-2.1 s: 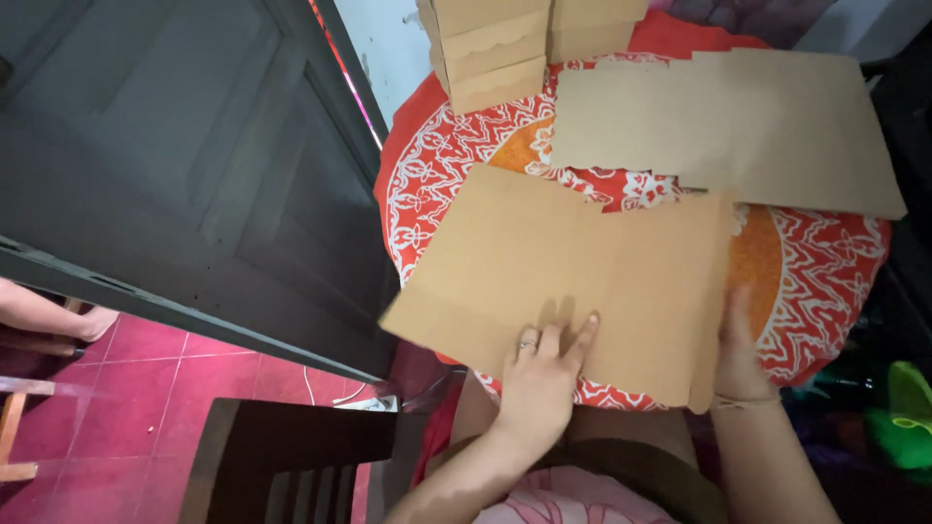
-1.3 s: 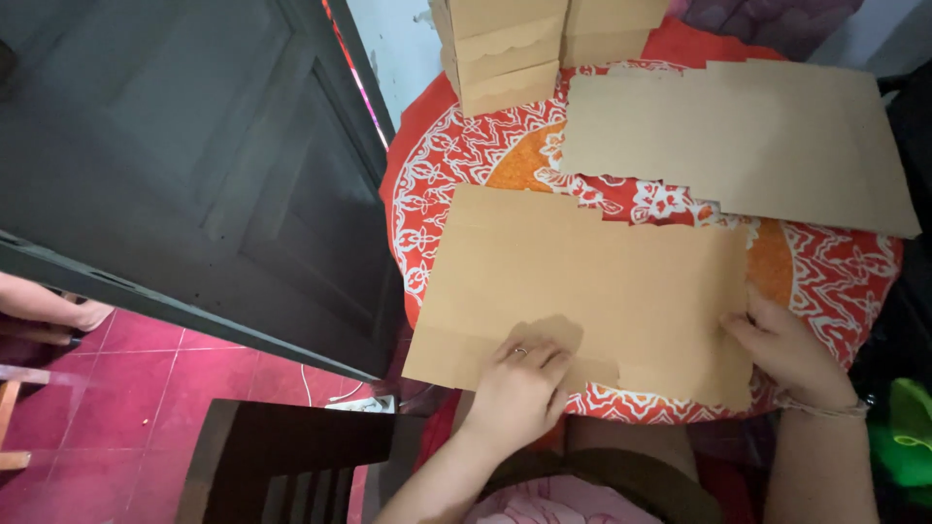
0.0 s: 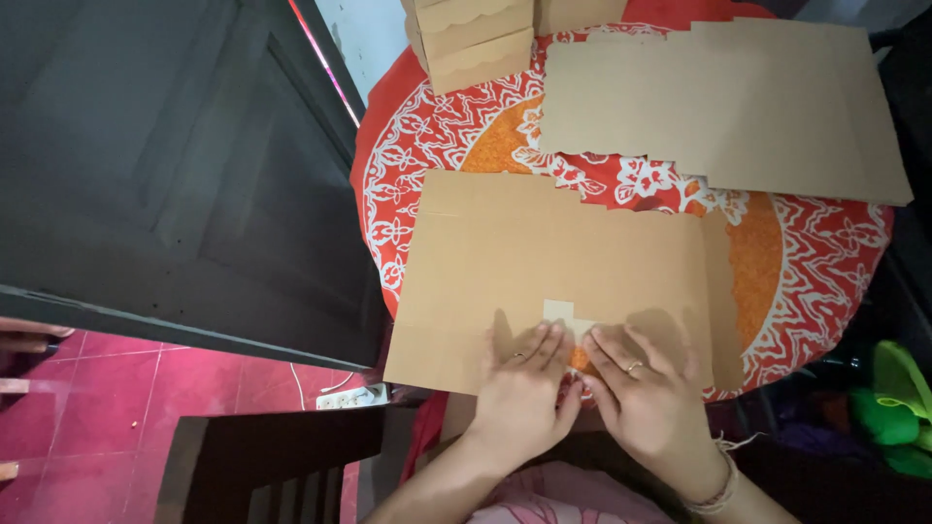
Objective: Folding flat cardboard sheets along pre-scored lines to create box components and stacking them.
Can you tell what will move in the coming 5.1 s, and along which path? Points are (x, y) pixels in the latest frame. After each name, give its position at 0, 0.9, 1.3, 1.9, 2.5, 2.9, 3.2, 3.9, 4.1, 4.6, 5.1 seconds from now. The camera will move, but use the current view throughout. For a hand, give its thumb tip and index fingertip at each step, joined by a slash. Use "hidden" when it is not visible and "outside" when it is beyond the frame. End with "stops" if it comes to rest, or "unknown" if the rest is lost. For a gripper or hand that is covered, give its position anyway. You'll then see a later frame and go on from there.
brown die-cut cardboard box blank: (558, 284) (558, 287) (557, 289) (562, 291) (542, 291) (504, 287) (481, 279) (463, 279) stops
left hand: (576, 384)/(570, 336) (551, 383)/(543, 339) (555, 378)/(543, 332) (564, 402)/(558, 378) (562, 396)/(551, 380) (559, 399)/(540, 346) (532, 382)/(497, 355) (451, 343)/(343, 308) (488, 352)/(471, 336) (538, 375)/(530, 337) (521, 367)/(506, 335)
right hand: (588, 378)/(583, 342) (587, 382)/(583, 347) (584, 382)/(583, 346) (689, 360)/(729, 290) (651, 294)/(634, 239) (623, 297)/(618, 246) (520, 356)/(502, 306) (523, 362)/(503, 329) (522, 336)/(510, 329) (533, 325)/(531, 327) (555, 367)/(536, 339)

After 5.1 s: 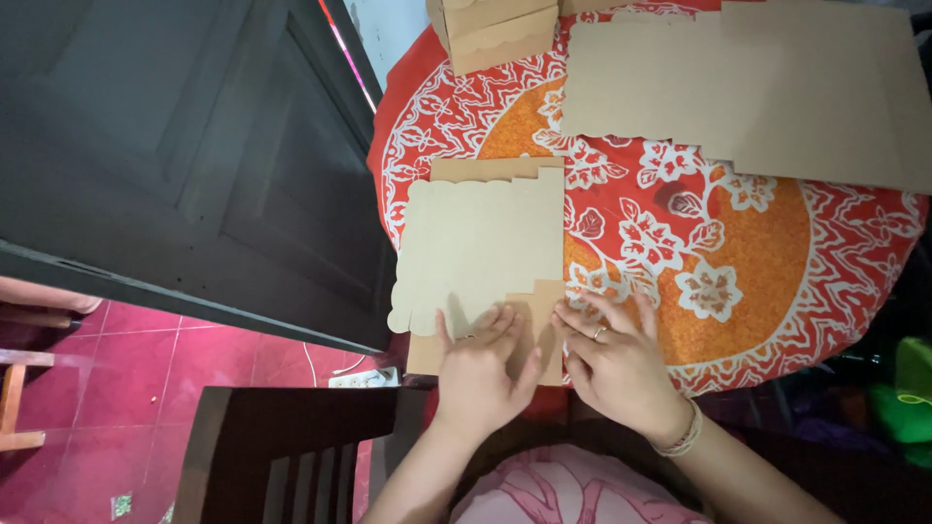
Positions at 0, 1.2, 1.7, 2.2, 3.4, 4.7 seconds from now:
brown die-cut cardboard box blank: (484, 265) (481, 262) (481, 266) (481, 267) (581, 265) (583, 264)
left hand: (538, 351)/(523, 319) (539, 355)/(540, 315) (539, 334)/(524, 317) (489, 340)/(444, 289) (592, 266)/(573, 184) (584, 239)/(584, 186)
right hand: (571, 352)/(553, 323) (561, 356)/(550, 326) (536, 328)/(547, 307) (526, 375)/(526, 320) (728, 284)/(751, 230) (615, 243)/(593, 181)

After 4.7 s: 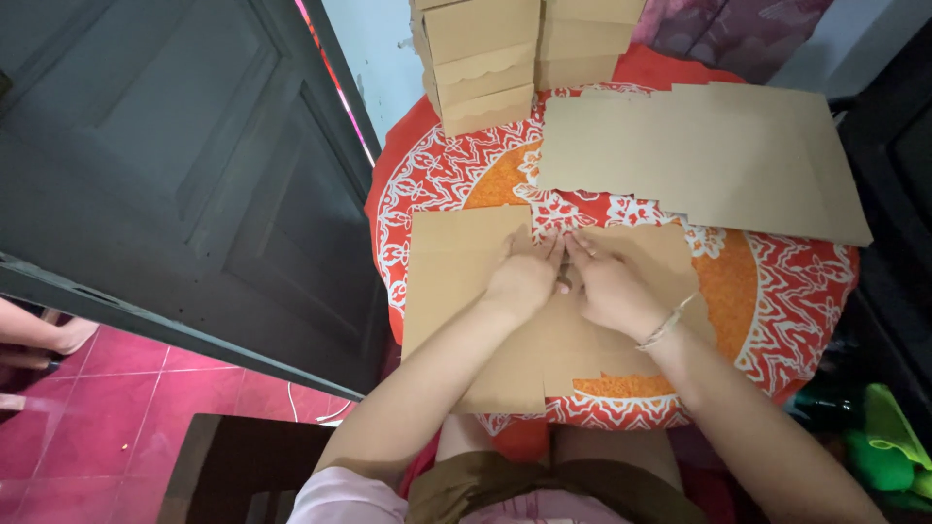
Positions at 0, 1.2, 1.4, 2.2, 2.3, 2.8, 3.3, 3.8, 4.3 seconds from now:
brown die-cut cardboard box blank: (561, 309) (558, 310) (559, 310) (559, 311) (558, 311) (558, 312) (558, 313) (511, 311) (467, 311)
left hand: (562, 286)/(561, 239) (573, 297)/(533, 244) (571, 299)/(544, 243) (569, 305)/(535, 244) (571, 300)/(531, 243) (549, 271)/(537, 243) (559, 273)/(550, 258) (483, 214)/(519, 213) (428, 256)/(395, 230)
right hand: (588, 290)/(568, 234) (577, 292)/(588, 249) (574, 292)/(571, 246) (579, 287)/(579, 247) (581, 291)/(587, 247) (589, 274)/(598, 235) (684, 299)/(678, 287) (566, 244)/(554, 228) (510, 292)/(501, 234)

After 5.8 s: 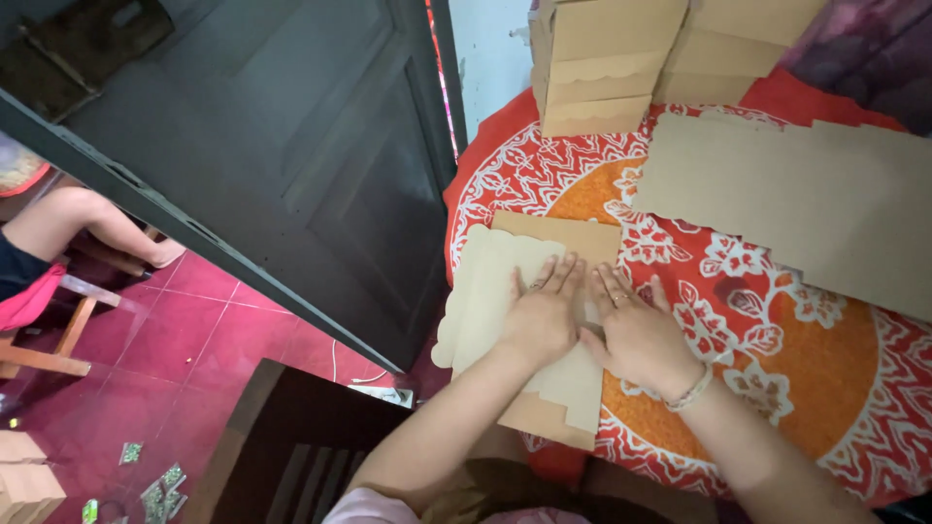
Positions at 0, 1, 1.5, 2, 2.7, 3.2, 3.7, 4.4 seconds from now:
brown die-cut cardboard box blank: (530, 323) (528, 323) (525, 324) (528, 325) (533, 315) (618, 334) (711, 336) (709, 342)
left hand: (575, 328)/(580, 264) (577, 310)/(579, 262) (582, 313)/(565, 251) (565, 310)/(535, 256) (468, 316)/(478, 312) (647, 434)/(660, 366) (598, 307)/(587, 254) (602, 306)/(588, 253)
right hand: (580, 333)/(594, 275) (582, 341)/(592, 275) (581, 343)/(601, 271) (589, 310)/(594, 265) (624, 252)/(634, 257) (813, 248)/(752, 269) (873, 314)/(873, 298) (689, 237)/(677, 249)

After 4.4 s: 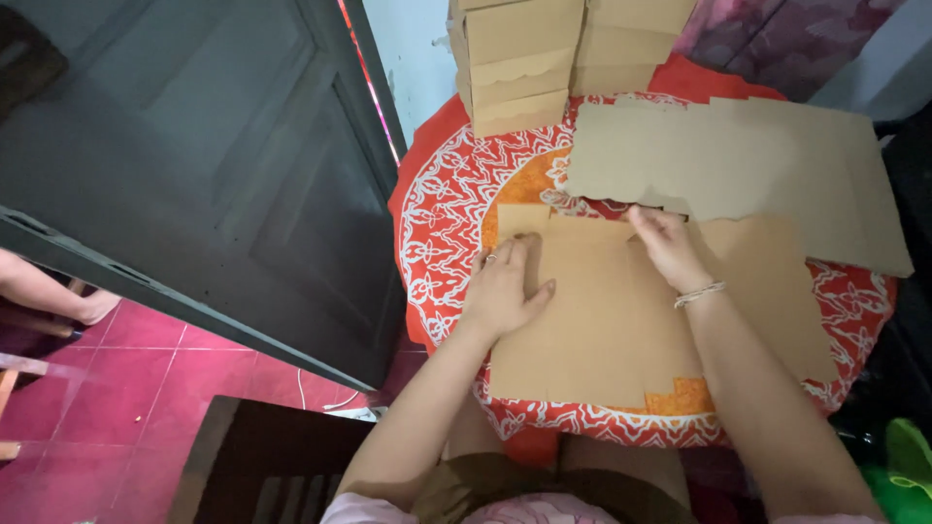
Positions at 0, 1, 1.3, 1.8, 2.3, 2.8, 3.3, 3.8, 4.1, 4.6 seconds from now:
brown die-cut cardboard box blank: (652, 306) (653, 305) (653, 309) (652, 311) (631, 325) (597, 331) (581, 330) (579, 329) (569, 315) (566, 310)
left hand: (552, 287)/(533, 239) (590, 308)/(573, 236) (588, 304)/(558, 236) (536, 259)/(495, 215) (511, 247)/(513, 241) (466, 240)/(452, 220) (617, 274)/(624, 239) (614, 261)/(623, 256) (626, 262)/(628, 251) (662, 318)/(654, 264)
right hand: (622, 213)/(614, 225) (579, 278)/(601, 252) (580, 288)/(595, 242) (638, 240)/(673, 201) (696, 284)/(707, 253) (649, 284)/(658, 243) (629, 268)/(630, 243) (678, 270)/(678, 255) (683, 273)/(680, 246) (660, 314)/(660, 264)

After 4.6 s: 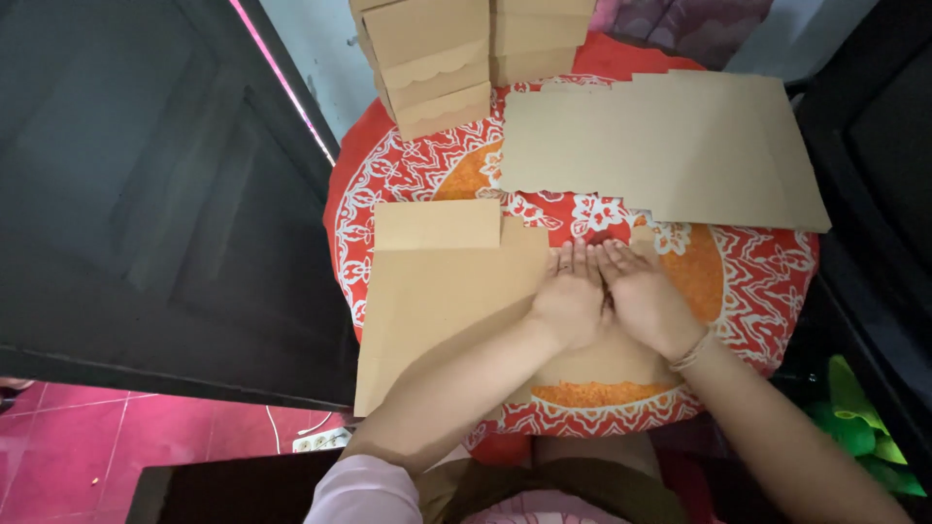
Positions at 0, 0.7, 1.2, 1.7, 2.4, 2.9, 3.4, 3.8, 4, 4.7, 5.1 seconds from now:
brown die-cut cardboard box blank: (513, 310) (512, 312) (512, 313) (515, 313) (517, 310) (514, 311) (513, 316) (517, 311) (499, 314) (468, 317) (459, 314)
left hand: (603, 306)/(590, 252) (603, 314)/(576, 248) (606, 315)/(590, 250) (603, 315)/(574, 246) (597, 307)/(588, 247) (577, 296)/(550, 240) (537, 342)/(525, 276) (530, 328)/(519, 280) (516, 296)/(515, 269) (481, 255)/(471, 214) (477, 263)/(489, 234)
right hand: (603, 300)/(598, 251) (602, 300)/(600, 249) (602, 303)/(603, 252) (599, 297)/(604, 246) (609, 294)/(597, 244) (637, 297)/(669, 254) (683, 262)/(661, 232) (635, 280)/(638, 265) (633, 267)/(606, 264) (516, 307)/(514, 225) (518, 310)/(516, 238)

